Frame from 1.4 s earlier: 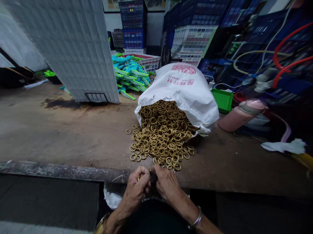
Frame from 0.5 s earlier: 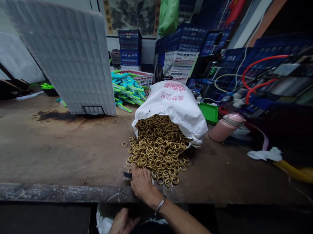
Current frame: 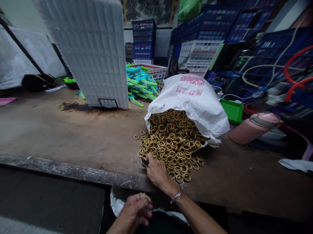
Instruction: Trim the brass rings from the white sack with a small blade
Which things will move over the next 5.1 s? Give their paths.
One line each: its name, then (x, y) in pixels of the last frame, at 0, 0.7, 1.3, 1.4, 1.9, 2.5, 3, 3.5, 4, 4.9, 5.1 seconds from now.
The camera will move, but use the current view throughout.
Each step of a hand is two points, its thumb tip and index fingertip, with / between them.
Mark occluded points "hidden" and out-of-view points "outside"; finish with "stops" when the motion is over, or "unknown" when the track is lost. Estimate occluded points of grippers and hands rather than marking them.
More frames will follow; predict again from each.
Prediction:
small trimming blade: (145, 162) (156, 169) (154, 176) (153, 176) (152, 172) (145, 164) (153, 173) (153, 171) (150, 176) (141, 161) (142, 161)
brass ring: (145, 158) (148, 170) (149, 174) (149, 174) (148, 181) (133, 181) hidden hidden hidden (130, 190) (128, 188)
brass ring: hidden hidden hidden hidden hidden hidden (145, 171) (146, 174) (144, 174) (134, 178) (130, 184)
left hand: (149, 196)/(149, 201) (150, 171)/(150, 178) (150, 172)/(149, 177) (150, 172)/(148, 178) (147, 181)/(151, 189) (136, 169)/(136, 175) (144, 169)/(143, 173) (144, 171)/(146, 181) (144, 172)/(145, 180) (134, 175)/(137, 172) (131, 171)/(132, 175)
right hand: (151, 167)/(146, 160) (150, 166)/(152, 173) (159, 180)/(152, 177) (160, 181)/(152, 177) (159, 178)/(153, 173) (152, 170)/(149, 162) (148, 172)/(148, 173) (148, 168)/(149, 176) (156, 182)/(148, 179) (148, 164)/(145, 159) (149, 164)/(146, 158)

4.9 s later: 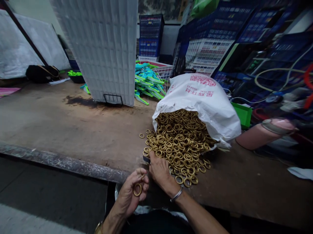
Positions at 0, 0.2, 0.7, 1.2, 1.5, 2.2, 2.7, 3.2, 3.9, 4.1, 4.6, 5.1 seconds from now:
small trimming blade: (147, 160) (147, 160) (151, 159) (170, 164) (171, 166) (174, 164) (173, 168) (165, 174) (156, 169) (149, 166) (156, 164) (164, 170)
brass ring: (142, 177) (138, 184) hidden hidden hidden hidden hidden hidden hidden hidden hidden hidden
brass ring: hidden hidden (150, 164) (157, 167) (158, 168) (161, 170) (163, 172) (162, 173) (151, 180) (142, 181) (140, 182) hidden
brass ring: hidden hidden hidden hidden hidden hidden hidden hidden hidden (153, 158) (152, 167) (155, 173)
left hand: (142, 175)/(145, 172) (139, 170)/(139, 174) (144, 165)/(143, 164) (158, 165)/(157, 163) (156, 164)/(155, 170) (161, 172)/(162, 168) (165, 171)/(163, 176) (162, 172)/(159, 175) (149, 179)/(151, 188) (143, 173)/(145, 180) (144, 168)/(143, 173) (156, 171)/(155, 178)
right hand: (154, 163)/(151, 158) (155, 163)/(151, 157) (158, 165)/(153, 159) (159, 164)/(161, 168) (161, 166)/(162, 171) (162, 166)/(161, 166) (163, 166)/(165, 174) (168, 178)/(161, 176) (163, 174)/(156, 169) (154, 170)/(152, 162) (157, 168)/(154, 166) (157, 168)/(158, 175)

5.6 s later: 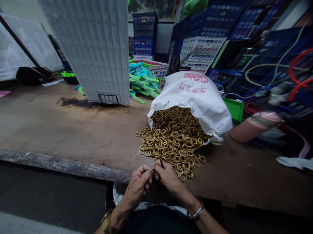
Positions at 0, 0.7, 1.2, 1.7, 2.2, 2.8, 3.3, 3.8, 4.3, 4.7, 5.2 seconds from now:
small trimming blade: (162, 164) (154, 173) (147, 159) (153, 159) (161, 163) (160, 165) (153, 173) (172, 141) (175, 135) (168, 158) (163, 162)
brass ring: (152, 170) (149, 171) (140, 170) (136, 173) hidden hidden hidden hidden hidden hidden hidden
brass ring: hidden hidden hidden (149, 155) (151, 168) (152, 166) (149, 168) (148, 171) (143, 174) hidden hidden
brass ring: hidden hidden hidden hidden hidden hidden hidden hidden hidden (158, 162) (153, 167)
left hand: (151, 169)/(150, 175) (149, 172)/(147, 177) (140, 167)/(142, 173) (137, 162)/(137, 167) (152, 165)/(149, 170) (149, 165)/(148, 171) (150, 168)/(148, 175) (148, 165)/(151, 175) (145, 163)/(147, 167) (149, 160)/(149, 157) (151, 168)/(156, 167)
right hand: (154, 164)/(156, 175) (159, 179)/(152, 177) (155, 164)/(149, 156) (151, 159)/(150, 160) (152, 164)/(154, 170) (156, 164)/(154, 170) (161, 177)/(153, 173) (178, 146)/(175, 136) (178, 138)/(176, 137) (159, 161)/(162, 165) (155, 163)/(157, 169)

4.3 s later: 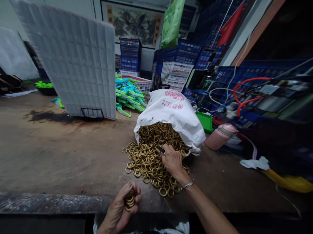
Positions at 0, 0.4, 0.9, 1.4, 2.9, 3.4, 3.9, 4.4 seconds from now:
small trimming blade: (161, 150) (155, 175) (151, 180) (151, 183) (141, 196) (143, 179) (130, 169) (146, 171)
brass ring: hidden (145, 181) (141, 187) (142, 189) (135, 197) (139, 198) (123, 204) hidden
left hand: (132, 185)/(134, 188) (137, 180)/(137, 175) (138, 189)/(144, 187) (141, 188)/(141, 195) (136, 188)/(137, 195) (136, 195)/(138, 206) (127, 192)/(129, 188) (131, 179)/(130, 181)
right hand: (164, 152)/(162, 151) (146, 180)/(149, 184) (143, 182)/(145, 189) (144, 184)/(146, 187) (150, 199)/(142, 195) (151, 183)/(144, 181) (136, 168)/(133, 168) (142, 172)/(142, 177)

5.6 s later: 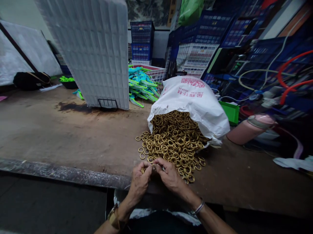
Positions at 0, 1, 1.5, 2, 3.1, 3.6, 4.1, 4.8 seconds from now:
small trimming blade: (162, 167) (162, 161) (156, 170) (159, 165) (159, 169) (160, 168) (160, 166) (166, 160)
brass ring: (154, 167) (153, 166) (152, 169) (151, 168) (150, 173) (149, 170) (149, 171) (150, 193)
left hand: (153, 165)/(151, 169) (153, 166)/(153, 171) (154, 167)/(152, 171) (148, 164)/(148, 171) (150, 167)/(147, 172) (151, 168)/(148, 168) (151, 169)/(149, 170) (151, 192)/(147, 192)
right hand: (155, 164)/(153, 167) (155, 160)/(156, 168) (163, 175)/(156, 172) (151, 162)/(151, 175) (154, 165)/(153, 170) (151, 166)/(150, 165) (152, 164)/(151, 167) (167, 164)/(161, 162)

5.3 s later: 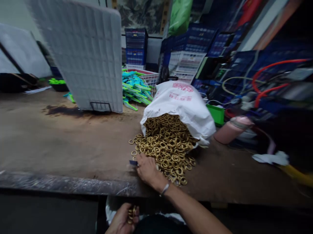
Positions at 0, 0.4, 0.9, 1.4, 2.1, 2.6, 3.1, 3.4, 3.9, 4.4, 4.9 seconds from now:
small trimming blade: (134, 163) (131, 163) (133, 162) (156, 164) (165, 175) (159, 180) (154, 180) (156, 174) (155, 171) (163, 169) (164, 170)
brass ring: hidden hidden hidden (146, 171) (155, 177) (155, 181) (160, 200) (148, 195) (144, 193) hidden hidden
right hand: (141, 167)/(137, 161) (139, 162)/(136, 159) (141, 163)/(138, 159) (148, 169)/(151, 173) (157, 172)/(159, 180) (161, 183)/(156, 183) (163, 186)/(155, 181) (163, 180)/(158, 169) (160, 175)/(156, 169) (157, 171)/(158, 173) (156, 175)/(158, 177)

